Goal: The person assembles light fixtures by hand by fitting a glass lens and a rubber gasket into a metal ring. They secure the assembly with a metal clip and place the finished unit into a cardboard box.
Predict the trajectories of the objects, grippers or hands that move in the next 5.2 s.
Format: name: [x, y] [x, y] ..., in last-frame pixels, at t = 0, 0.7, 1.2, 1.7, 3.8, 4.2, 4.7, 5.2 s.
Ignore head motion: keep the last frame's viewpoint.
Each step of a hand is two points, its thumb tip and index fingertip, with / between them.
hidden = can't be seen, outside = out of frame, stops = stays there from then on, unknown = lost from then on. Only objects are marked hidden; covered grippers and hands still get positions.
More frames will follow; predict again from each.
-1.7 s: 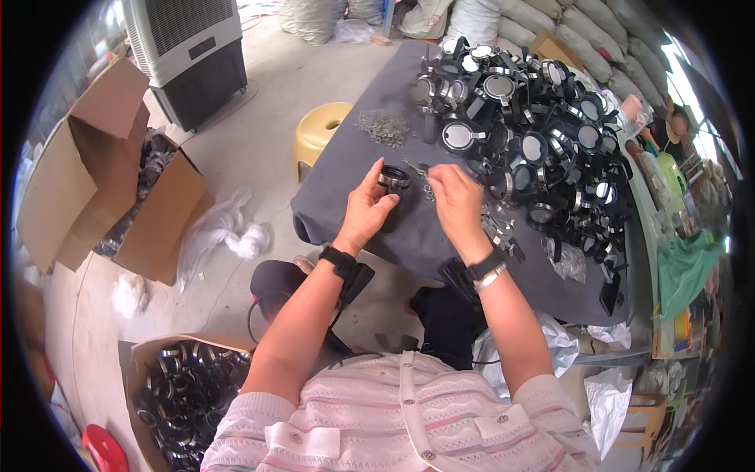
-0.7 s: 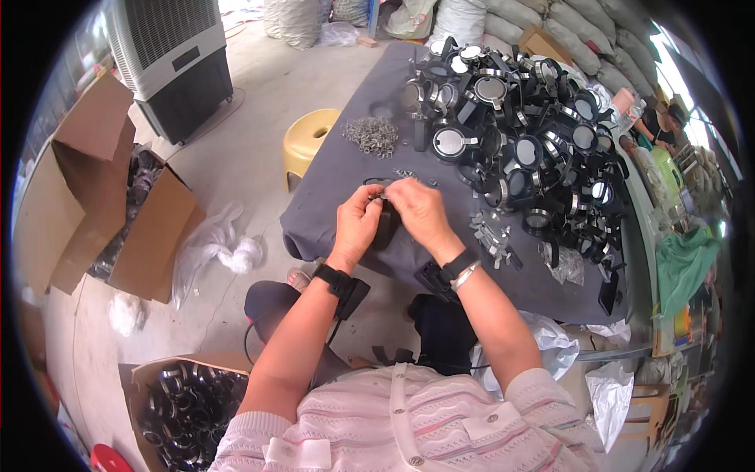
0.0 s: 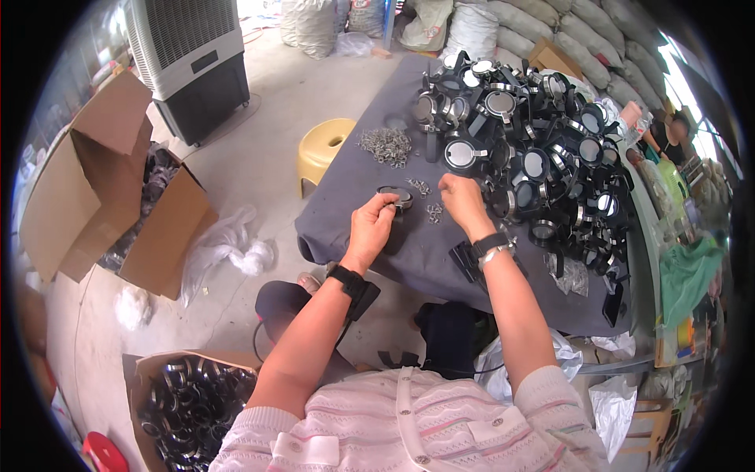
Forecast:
small metal pin: hidden hidden hidden hidden [420, 215] [398, 204] stops
right hand: [447, 190]/[444, 187] [401, 204]/[407, 202] [397, 206]/[396, 201] [538, 254]/[536, 254] [425, 210]/[423, 210] [403, 202]/[401, 203] stops

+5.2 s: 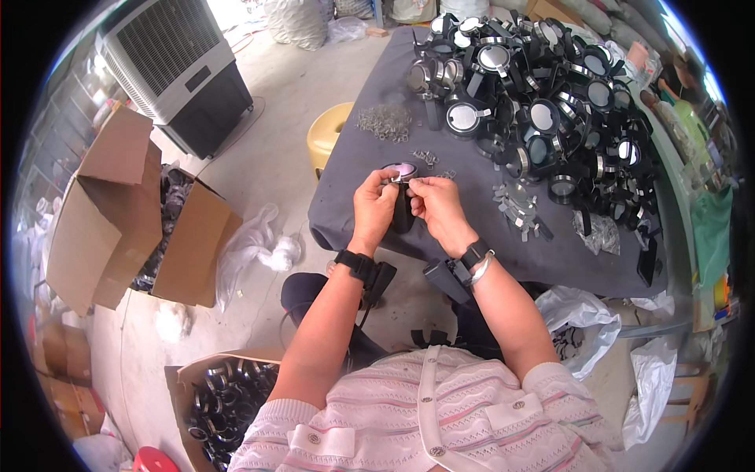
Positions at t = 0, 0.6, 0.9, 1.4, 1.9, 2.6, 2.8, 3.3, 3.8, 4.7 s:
black ring housing with handle and metal band: [401, 177] [398, 177] [399, 179] [405, 172] [388, 186] [415, 184] stops
shiny round disc with tab: [403, 169] [402, 169] [401, 170] [405, 164] [388, 181] [415, 178] [413, 179] [416, 181] [414, 181] hidden
left hand: [394, 183]/[398, 175] [392, 182]/[398, 174] [392, 184]/[397, 176] [394, 177]/[402, 170] [383, 187]/[390, 179] [394, 181]/[393, 184] [397, 185]/[390, 190] stops
right hand: [411, 179]/[410, 184] [408, 178]/[405, 184] [406, 181]/[409, 182] [408, 181]/[414, 175] [391, 192]/[403, 183] [544, 231]/[551, 220] [546, 231]/[551, 221] [467, 205]/[464, 188] [417, 191]/[420, 181] [413, 188]/[415, 178]

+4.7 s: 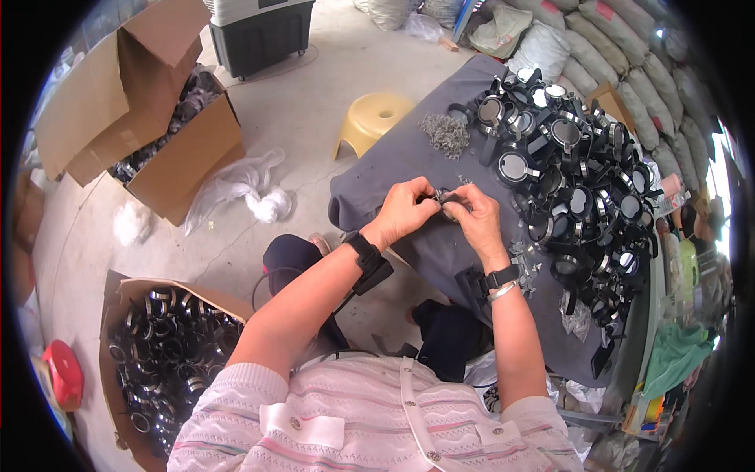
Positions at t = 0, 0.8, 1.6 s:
black ring housing with handle and metal band: [446, 204] [433, 200] [608, 119]
left hand: [435, 202]/[426, 200] [432, 206]/[420, 198] [625, 112]/[608, 92]
right hand: [447, 205]/[454, 197] [439, 200]/[442, 195] [532, 284]/[539, 288]

